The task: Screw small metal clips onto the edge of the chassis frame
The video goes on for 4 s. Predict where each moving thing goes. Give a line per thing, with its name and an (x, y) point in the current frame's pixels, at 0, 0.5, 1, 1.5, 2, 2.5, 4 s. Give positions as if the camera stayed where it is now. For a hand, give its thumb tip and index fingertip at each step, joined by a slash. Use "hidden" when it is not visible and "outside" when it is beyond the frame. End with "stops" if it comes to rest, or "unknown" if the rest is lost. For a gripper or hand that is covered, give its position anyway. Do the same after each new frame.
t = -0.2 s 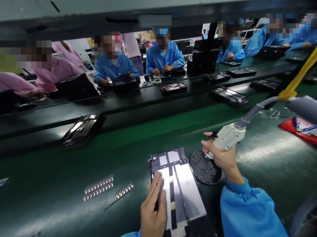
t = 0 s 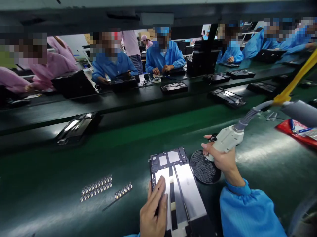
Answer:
white electric screwdriver: (226, 141) (222, 143) (220, 145) (226, 151) (193, 165) (162, 159) (212, 140)
left hand: (163, 196)/(165, 180) (164, 201)/(171, 192) (140, 180)/(141, 177) (154, 185)/(152, 189) (157, 179)/(155, 178) (159, 179)/(156, 175) (157, 179)/(150, 176)
right hand: (203, 143)/(207, 138) (202, 145)/(206, 141) (201, 148)/(204, 145) (204, 148)/(211, 158) (159, 176)/(164, 173) (138, 172)/(144, 159) (191, 143)/(195, 138)

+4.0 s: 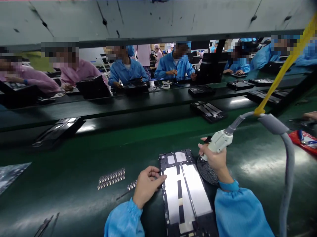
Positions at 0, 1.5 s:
white electric screwdriver: (219, 142) (171, 148)
left hand: (166, 176)/(158, 173) (162, 178)/(165, 179)
right hand: (199, 143)/(202, 140) (152, 158)/(156, 152)

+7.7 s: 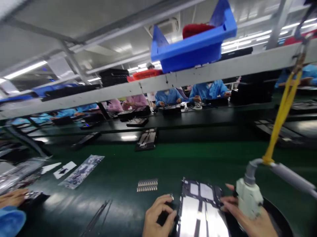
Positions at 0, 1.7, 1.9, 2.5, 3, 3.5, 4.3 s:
white electric screwdriver: (249, 199) hidden (285, 214) (209, 186) (202, 190) (200, 194) (292, 190)
short strip of metal clips: hidden (168, 199) (168, 199) (168, 199) (168, 199) (169, 200) (173, 206)
left hand: (170, 210)/(171, 215) (184, 214)/(179, 218) (194, 220)/(189, 224) (196, 216)/(190, 206) (194, 216)/(192, 208) (164, 205)/(164, 200) (169, 207)/(165, 212)

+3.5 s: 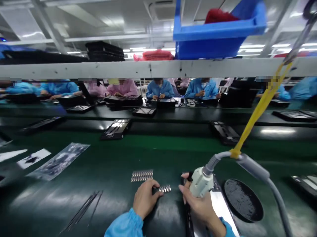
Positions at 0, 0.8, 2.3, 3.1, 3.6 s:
white electric screwdriver: (201, 182) (273, 178) (204, 169) (201, 171) (228, 171)
black chassis frame with silver panels: (209, 214) (209, 214) (209, 214) (209, 214) (211, 223)
short strip of metal clips: (164, 189) (167, 194) hidden hidden (155, 186)
left hand: (159, 193)/(159, 188) (165, 195)/(161, 199) (166, 186)/(169, 183) (159, 187)/(167, 185) outside
right hand: (181, 183)/(185, 176) (241, 174)/(247, 172) (182, 174)/(186, 166) (181, 177)/(184, 172) (194, 173)/(198, 165)

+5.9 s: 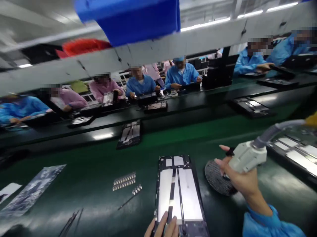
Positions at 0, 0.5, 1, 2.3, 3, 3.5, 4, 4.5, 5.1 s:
white electric screwdriver: (246, 158) (251, 149) (249, 153) hidden (172, 162) (170, 163) (169, 169) (232, 146) (224, 148)
black chassis frame with silver panels: hidden (181, 201) (187, 200) (189, 203) stops
right hand: (216, 158)/(223, 165) (222, 151)/(227, 146) (221, 154)/(226, 150) unknown

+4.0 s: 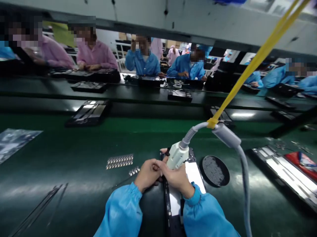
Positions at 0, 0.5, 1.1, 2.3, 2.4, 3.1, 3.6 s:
white electric screwdriver: (177, 156) (236, 146) (227, 146) (180, 148) (179, 150) (219, 154) (224, 161)
black chassis frame with silver panels: (183, 191) (183, 191) (183, 191) (183, 191) (183, 191) (182, 173) (173, 160)
left hand: (166, 172)/(161, 170) (169, 170)/(161, 169) (170, 171)/(160, 169) (166, 168)/(163, 170) (166, 168)/(163, 170) (162, 168)/(161, 170) (174, 186)/(176, 173)
right hand: (158, 161)/(161, 153) (212, 145)/(218, 142) (209, 145)/(213, 142) (157, 155)/(163, 149) (157, 157)/(162, 152) (196, 153)/(200, 148) (206, 163)/(205, 154)

